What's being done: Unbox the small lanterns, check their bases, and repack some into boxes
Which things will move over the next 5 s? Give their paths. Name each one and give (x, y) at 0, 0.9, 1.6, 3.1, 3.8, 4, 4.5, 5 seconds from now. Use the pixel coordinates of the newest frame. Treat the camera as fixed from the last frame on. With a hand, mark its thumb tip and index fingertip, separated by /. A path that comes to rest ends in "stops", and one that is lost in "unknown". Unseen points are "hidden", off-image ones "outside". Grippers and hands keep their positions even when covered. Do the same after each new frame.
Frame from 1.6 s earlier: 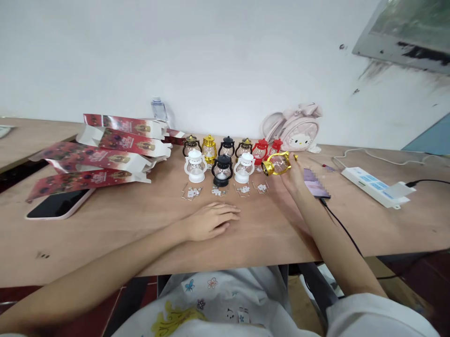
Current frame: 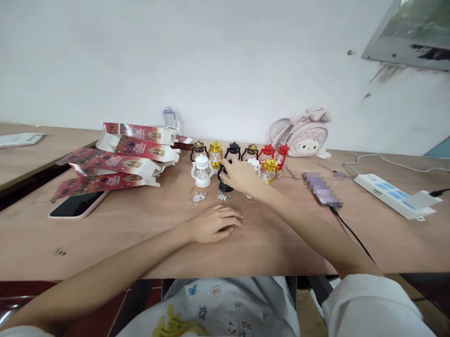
black mini lantern: (226, 177) (225, 213) (218, 199) (221, 203) (208, 184) (211, 187) (214, 187) (218, 193)
left hand: (233, 230)/(243, 229) (231, 218)/(232, 200) (221, 201)/(221, 189) (221, 204)/(222, 193) (219, 193)/(213, 181) (220, 194)/(215, 181) (221, 195)/(215, 183) (220, 197)/(218, 187)
right hand: (222, 173)/(222, 162) (222, 223)/(220, 201) (233, 197)/(227, 192) (235, 210)/(231, 215) (238, 192)/(233, 192) (230, 195)/(226, 188) (227, 195)/(224, 195) (231, 191)/(226, 190)

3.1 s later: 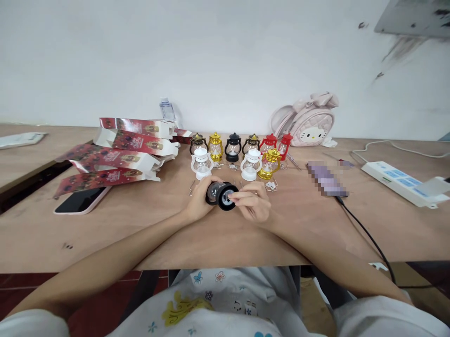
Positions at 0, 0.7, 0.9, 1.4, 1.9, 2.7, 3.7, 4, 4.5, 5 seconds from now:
black mini lantern: (221, 195) (207, 176) (210, 180) (213, 179) (218, 185) (219, 189) (211, 177) stops
left hand: (221, 196)/(222, 185) (219, 185)/(212, 173) (220, 186)/(214, 173) (221, 187)/(214, 175) (220, 189)/(218, 180) (221, 193)/(221, 184) (217, 183)/(210, 174) stops
right hand: (235, 202)/(231, 206) (238, 184)/(233, 184) (231, 186)/(227, 180) (228, 187)/(225, 187) (231, 183)/(227, 183) (233, 189)/(232, 191) (220, 184)/(219, 183) (223, 184)/(219, 184) (221, 183)/(219, 180) (221, 190)/(217, 184)

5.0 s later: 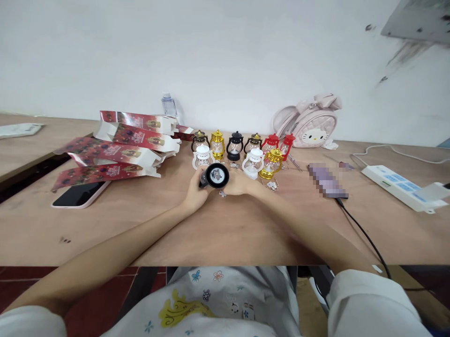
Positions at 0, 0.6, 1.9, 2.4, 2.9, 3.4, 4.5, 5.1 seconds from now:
black mini lantern: (214, 176) (218, 180) (220, 186) (220, 185) (218, 184) (214, 175) (207, 171) (211, 175)
small white battery cover: hidden hidden hidden hidden hidden (222, 193) (222, 193) (232, 176)
left hand: (221, 182)/(213, 173) (221, 186)/(217, 177) (222, 190)/(222, 181) (222, 191)/(221, 181) (216, 190)/(217, 180) (215, 182)/(211, 172) stops
right hand: (222, 188)/(218, 182) (233, 169)/(234, 172) (234, 184)/(231, 188) (234, 189)/(231, 187) (229, 193)/(223, 189) (228, 191)/(219, 183) (224, 197)/(223, 188) (235, 180)/(236, 177)

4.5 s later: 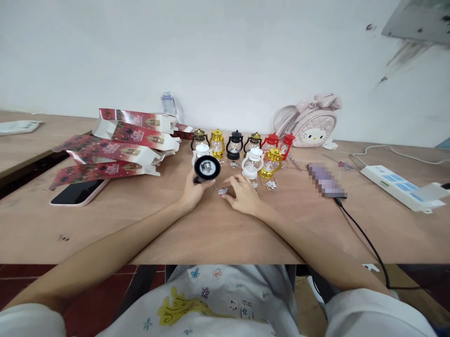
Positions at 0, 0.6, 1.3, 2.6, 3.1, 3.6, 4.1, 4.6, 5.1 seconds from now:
black mini lantern: (206, 169) (211, 174) (219, 185) (218, 182) (219, 185) (219, 186) (219, 184) (212, 174) (216, 177)
small white battery cover: (222, 191) (231, 174) (224, 188) (224, 183) (226, 187) (226, 188) (225, 186) (216, 173) (219, 176)
left hand: (217, 179)/(212, 170) (217, 183)/(212, 168) (218, 189)/(219, 180) (215, 188)/(217, 179) (214, 190)/(219, 180) (214, 190)/(218, 180) (214, 189)/(217, 180) (212, 185)/(211, 175) (217, 185)/(215, 175)
right hand: (223, 196)/(222, 187) (234, 179)/(235, 176) (229, 196)/(229, 203) (227, 193)/(225, 199) (225, 196)/(227, 199) (226, 197)/(227, 198) (225, 195)/(227, 198) (230, 188)/(230, 186) (229, 189)/(230, 187)

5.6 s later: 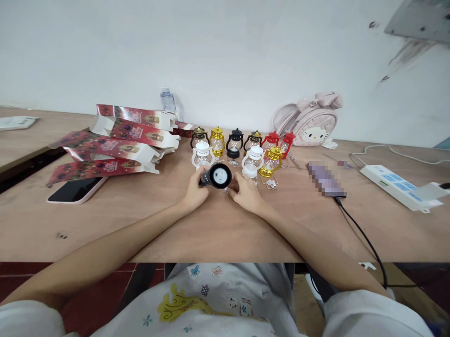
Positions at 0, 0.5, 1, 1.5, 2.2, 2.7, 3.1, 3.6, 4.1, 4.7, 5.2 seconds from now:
left hand: (217, 184)/(215, 174) (218, 184)/(215, 175) (218, 184)/(214, 175) (218, 185)/(215, 176) (218, 184)/(215, 176) (218, 184)/(215, 177) (218, 184)/(215, 177) (216, 185)/(215, 177) (210, 188)/(216, 177) stops
right hand: (231, 189)/(229, 185) (227, 188)/(228, 185) (228, 187)/(224, 184) (231, 188)/(227, 183) (234, 187)/(229, 183) (231, 193)/(227, 187) (230, 190)/(227, 188) (243, 171)/(243, 166) (235, 183)/(232, 184) (233, 185)/(229, 186) (231, 190)/(227, 188)

